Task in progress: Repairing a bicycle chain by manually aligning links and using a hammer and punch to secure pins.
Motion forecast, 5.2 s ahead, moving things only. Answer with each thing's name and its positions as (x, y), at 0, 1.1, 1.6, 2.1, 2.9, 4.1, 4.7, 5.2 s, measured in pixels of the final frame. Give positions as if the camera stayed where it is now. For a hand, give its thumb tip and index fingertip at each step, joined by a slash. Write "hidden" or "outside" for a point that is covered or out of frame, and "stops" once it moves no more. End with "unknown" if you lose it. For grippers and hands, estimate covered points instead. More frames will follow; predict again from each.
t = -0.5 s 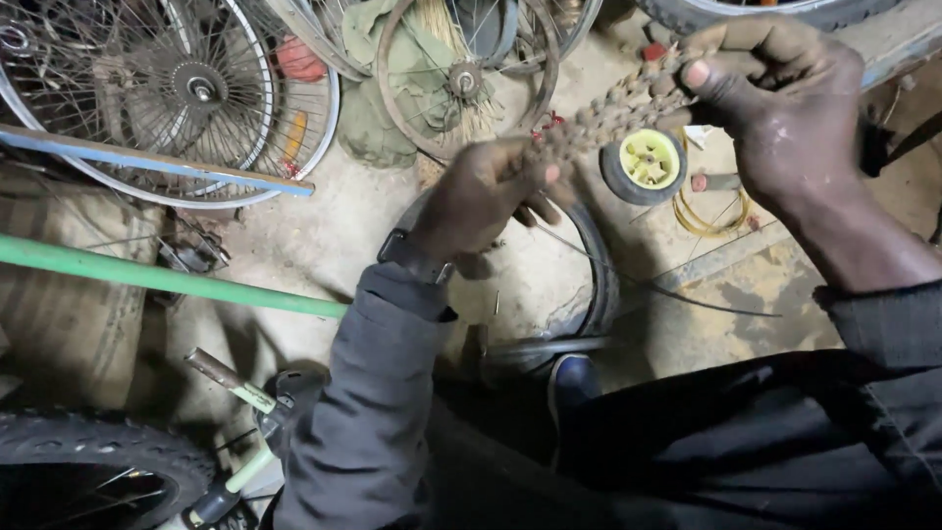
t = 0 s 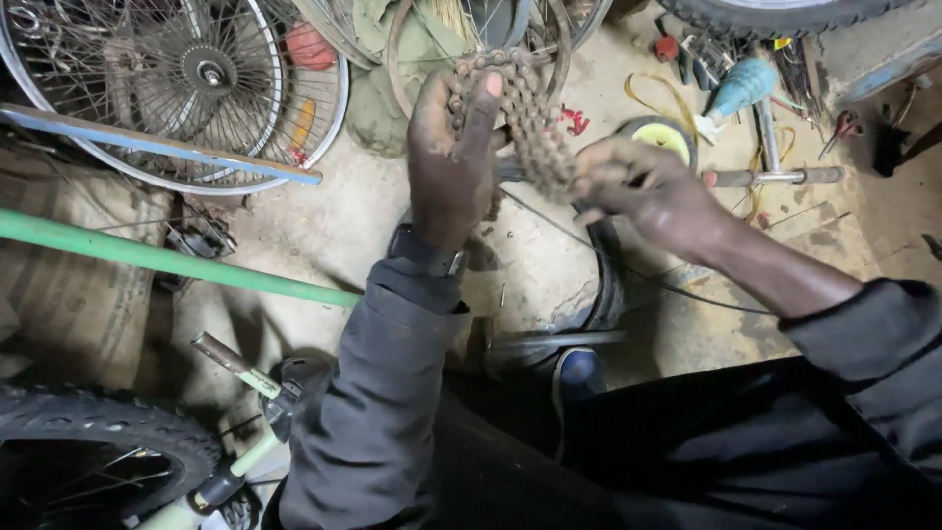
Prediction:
bicycle chain: (518, 106) (458, 148) (436, 146) (435, 141) (460, 154) (474, 177) (473, 162) (561, 170)
metal-handled hammer: (542, 340) (591, 317) (579, 289) stops
left hand: (490, 87)/(442, 65) (439, 98)/(438, 108) (415, 111)/(403, 102) (414, 118)/(397, 105) (446, 121)/(434, 120) (450, 136)/(438, 121) (438, 136)/(435, 122) (557, 126)/(563, 115)
right hand: (590, 185)/(575, 172) (554, 331)/(523, 313) (507, 294)/(502, 282) (495, 281)/(497, 281) (549, 173)/(542, 164) (524, 218)/(528, 220) (526, 185)/(517, 181) (571, 212)/(559, 196)

